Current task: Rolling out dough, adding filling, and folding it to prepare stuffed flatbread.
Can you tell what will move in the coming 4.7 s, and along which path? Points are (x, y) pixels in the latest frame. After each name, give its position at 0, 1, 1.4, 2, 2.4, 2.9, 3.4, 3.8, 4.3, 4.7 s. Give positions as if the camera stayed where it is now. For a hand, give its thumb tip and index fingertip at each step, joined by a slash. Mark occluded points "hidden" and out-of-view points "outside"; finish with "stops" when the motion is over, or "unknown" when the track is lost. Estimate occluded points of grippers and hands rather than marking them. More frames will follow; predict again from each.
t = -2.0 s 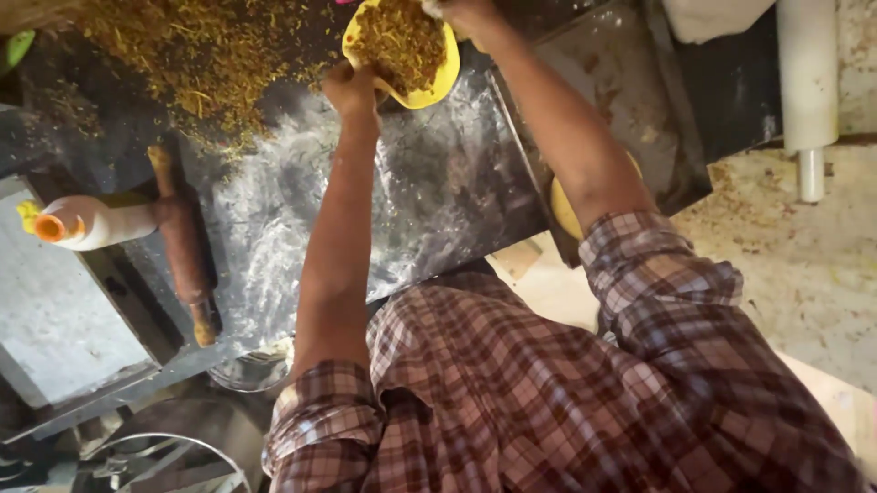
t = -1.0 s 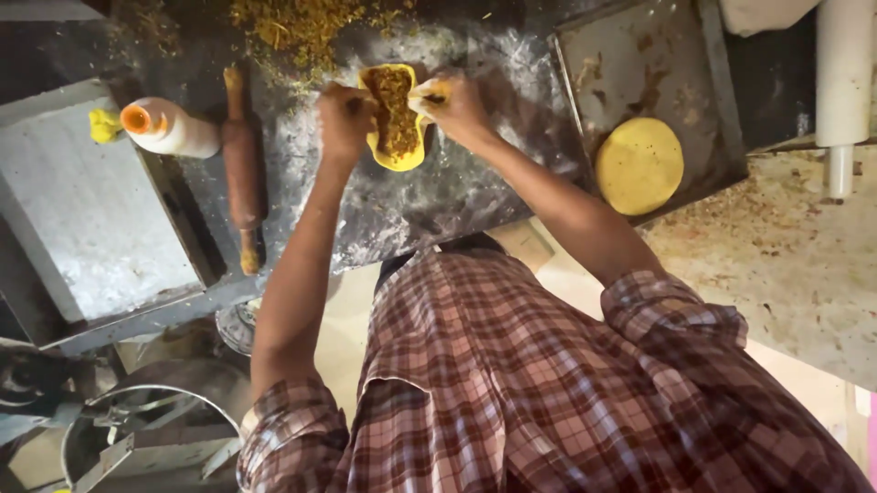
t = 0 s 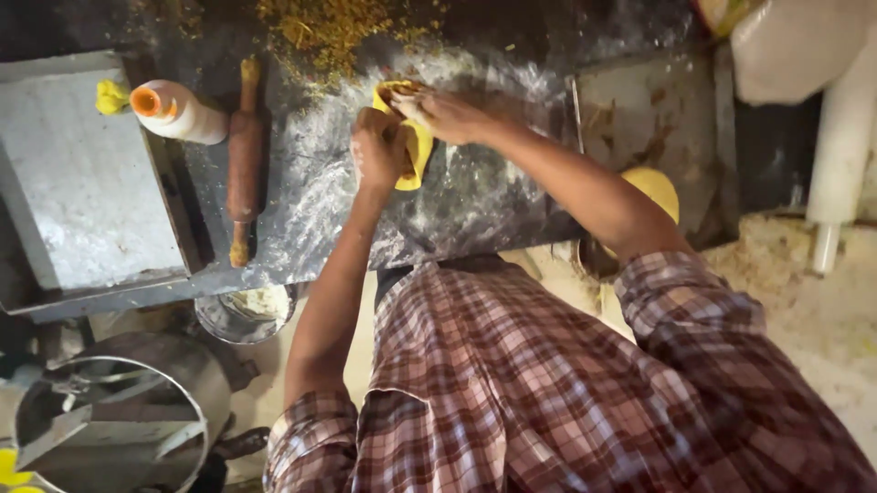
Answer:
yellow stuffed dough round: (404, 133) (405, 144) (402, 146) (413, 138) (415, 134) (412, 138) (405, 148) (417, 157) (427, 162) (424, 160)
left hand: (401, 129)/(394, 123) (387, 121)/(385, 119) (392, 123)/(396, 119) (412, 104)/(410, 106) (410, 100)/(411, 98) (397, 114)/(416, 87) (399, 164)/(375, 132) (405, 160)/(407, 120) (414, 163)/(423, 135) (414, 167)/(422, 136)
right hand: (404, 105)/(412, 117) (413, 101)/(409, 98) (428, 114)/(420, 95) (429, 108)/(420, 95) (415, 114)/(417, 108) (410, 114)/(411, 101) (413, 125)/(394, 124) (429, 144)/(419, 132) (455, 172)/(440, 156) (452, 152)/(446, 139)

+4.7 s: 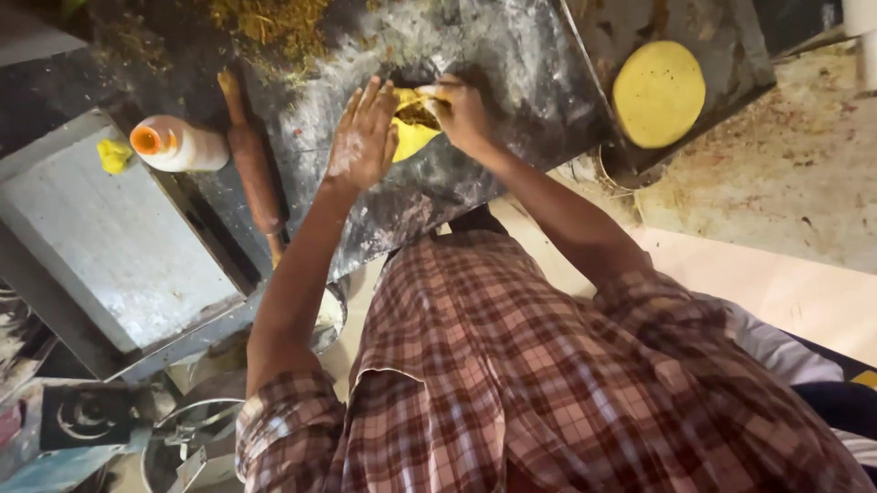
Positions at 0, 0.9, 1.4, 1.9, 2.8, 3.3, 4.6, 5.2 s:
yellow stuffed dough round: (406, 125) (403, 124) (398, 129) (386, 110) (386, 112) (391, 116) (472, 125) (485, 108)
left hand: (396, 135)/(396, 99) (393, 126)/(403, 98) (387, 121)/(372, 81) (366, 130)/(322, 90) (351, 125)/(310, 87) (358, 137)/(320, 96) (471, 121)/(448, 103) (465, 128)/(463, 98)
right hand: (433, 108)/(423, 97) (410, 128)/(414, 107) (396, 123)/(395, 109) (381, 117)/(377, 98) (378, 109)/(376, 89) (406, 92)/(400, 70) outside outside

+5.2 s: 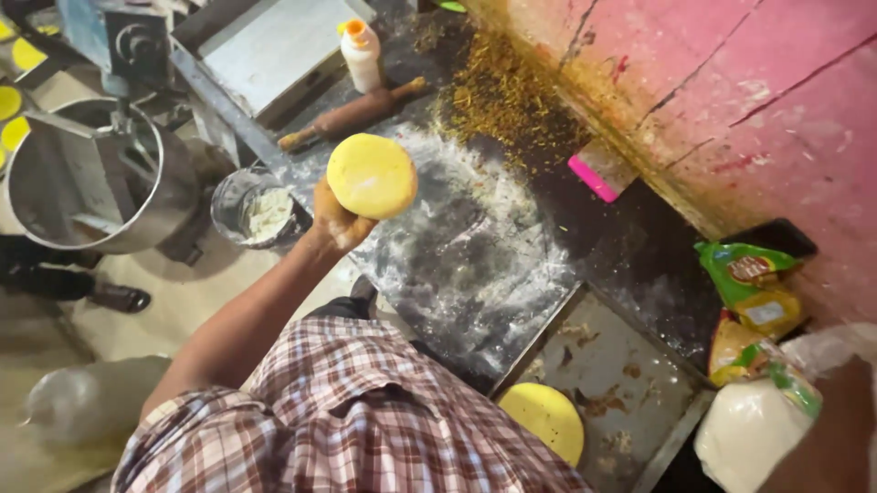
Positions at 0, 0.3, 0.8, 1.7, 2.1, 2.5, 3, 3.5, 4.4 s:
yellow stuffed dough round: (371, 175) (389, 149) (340, 99) (397, 152) (401, 169) (398, 169) (408, 148) (408, 160) (406, 162)
left hand: (344, 160)/(372, 151) (366, 135)/(393, 130) (318, 76)/(341, 68) (372, 110)/(404, 123) (362, 109)/(400, 127) (391, 88)/(427, 107) (370, 112)/(397, 110) (358, 104)/(401, 119) (389, 104)/(420, 121)
right hand: (608, 150)/(616, 141) (640, 188)/(651, 182) (547, 257)/(563, 263) (420, 122)/(448, 109) (404, 122)/(443, 117) (430, 169)/(458, 160) (435, 156)/(456, 148) (446, 127)/(469, 125) (452, 138)/(483, 137)

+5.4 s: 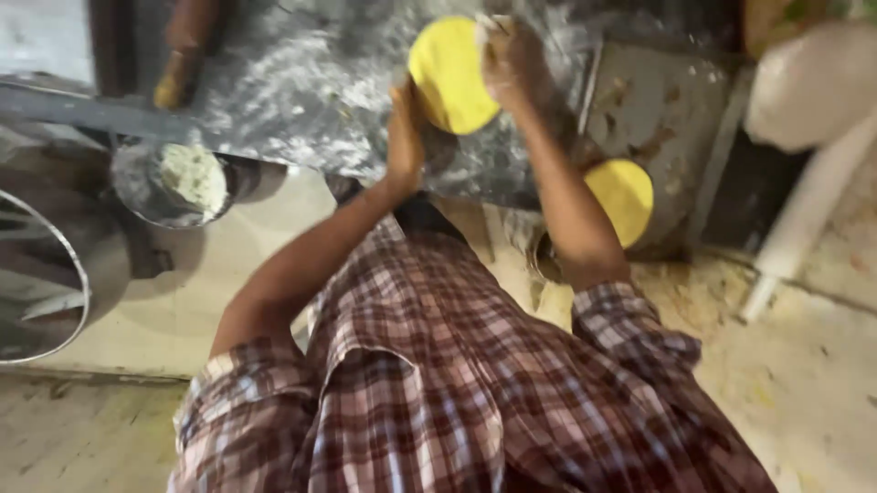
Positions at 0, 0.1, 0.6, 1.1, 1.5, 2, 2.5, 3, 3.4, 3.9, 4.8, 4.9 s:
yellow stuffed dough round: (456, 75) (463, 72) (449, 120) (448, 105) (449, 137) (446, 115) (433, 126) (449, 146) (450, 127) (446, 146) (446, 125) (449, 136)
left hand: (388, 87)/(407, 68) (389, 55)/(415, 37) (381, 115)/(417, 104) (382, 75)/(411, 67) (369, 122)/(412, 114) (363, 126)/(406, 104) (361, 86)/(401, 82) (370, 147)/(395, 123) (374, 153)/(394, 125) (431, 208)/(427, 163) (426, 213)/(430, 174) (429, 210)/(433, 174)
right hand: (487, 44)/(486, 22) (499, 43)/(508, 22) (464, 42)/outside (471, 85)/(490, 64) (452, 72)/(499, 32) (446, 62)/(465, 36) (472, 74)/(489, 40) (438, 76)/(471, 39) (408, 104)/(423, 80) (447, 105)/(477, 67) (446, 71)/(460, 48) (455, 62)/(480, 39)

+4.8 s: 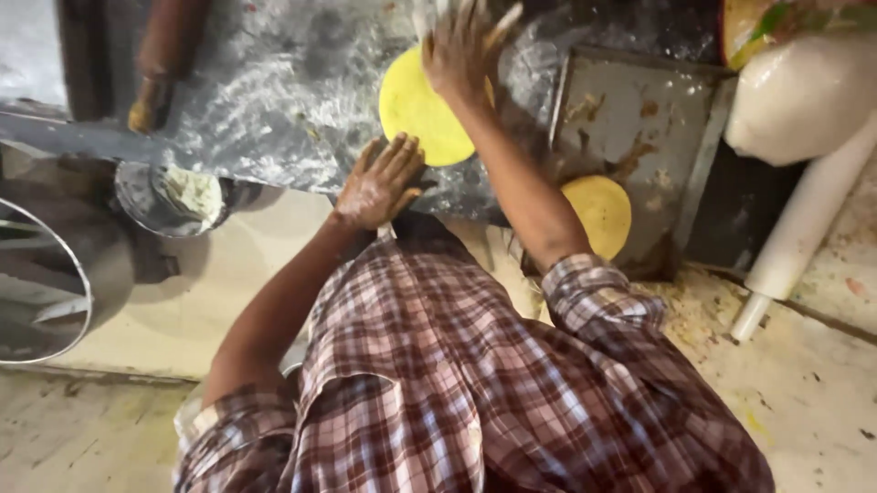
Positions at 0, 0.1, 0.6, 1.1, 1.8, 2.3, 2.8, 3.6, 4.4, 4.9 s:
yellow stuffed dough round: (436, 105) (439, 117) (442, 110) (432, 107) (436, 86) (405, 205) (631, 104) (608, 45) outside outside
yellow flat dough round: (592, 220) (592, 220) (592, 220) (592, 220) (592, 220) (592, 220) (592, 220) (516, 159) (33, 412) (15, 474)
stained metal baking tray: (636, 162) (636, 162) (636, 162) (636, 162) (636, 162) (636, 162) (636, 162) (585, 102) outside outside
left hand: (420, 199)/(421, 158) (422, 196)/(424, 157) (420, 191)/(422, 156) (416, 194)/(417, 159) (344, 197)/(344, 188) (375, 199)/(382, 191) (615, 92)/(611, 70) (441, 146)/(428, 133) (63, 456)/(85, 442) outside/(86, 474)
right hand: (432, 47)/(445, 21) (441, 36)/(466, 10) (394, 64)/(408, 20) (438, 63)/(457, 20) (445, 75)/(458, 56) (434, 201)/(433, 174) (671, 109)/(680, 110) (623, 169)/(613, 193) (366, 225)/(362, 208) (308, 256)/(299, 244)

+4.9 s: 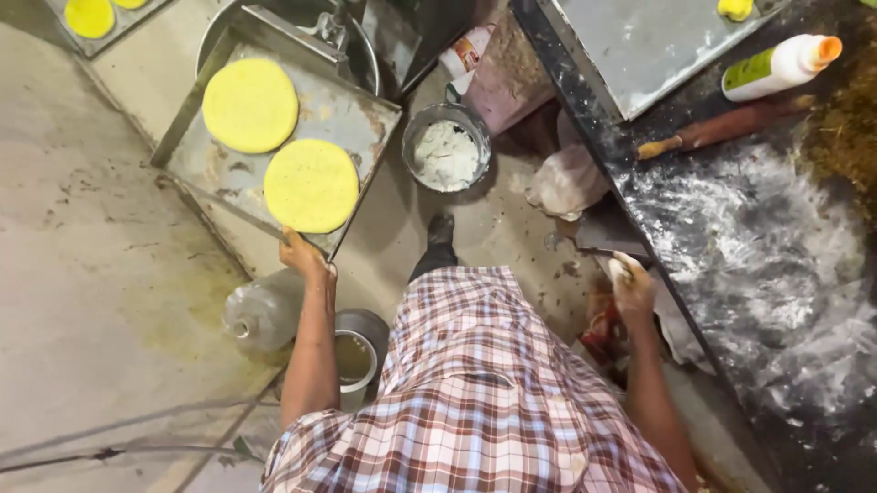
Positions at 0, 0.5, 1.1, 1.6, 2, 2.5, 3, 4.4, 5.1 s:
yellow stuffed dough round: (249, 105) (228, 123) (232, 100) (202, 58) (200, 3) (154, 20) (196, 9) (221, 23) (221, 23)
yellow flat dough round: (311, 186) (287, 181) (284, 150) (254, 124) (248, 89) (223, 88) (244, 95) (257, 90) hidden
stained metal baking tray: (278, 140) (258, 153) (259, 129) (228, 95) (218, 47) (186, 52) (214, 50) (235, 54) hidden
small yellow dough lump: (736, 8) hidden hidden hidden hidden hidden hidden hidden outside
left hand: (286, 226)/(299, 227) (267, 219)/(280, 222) (267, 184)/(278, 188) (236, 157)/(244, 166) (228, 114)/(230, 128) (225, 123)/(217, 128) (246, 148)/(209, 137) (364, 40)/(339, 6) outside
right hand: (620, 264)/(622, 252) (591, 255)/(596, 242) (539, 126)/(553, 118) (498, 114)/(491, 114) (625, 188)/(627, 188) (594, 223)/(602, 216) (578, 198)/(585, 191) (593, 178)/(602, 173) (689, 214)/(703, 209)

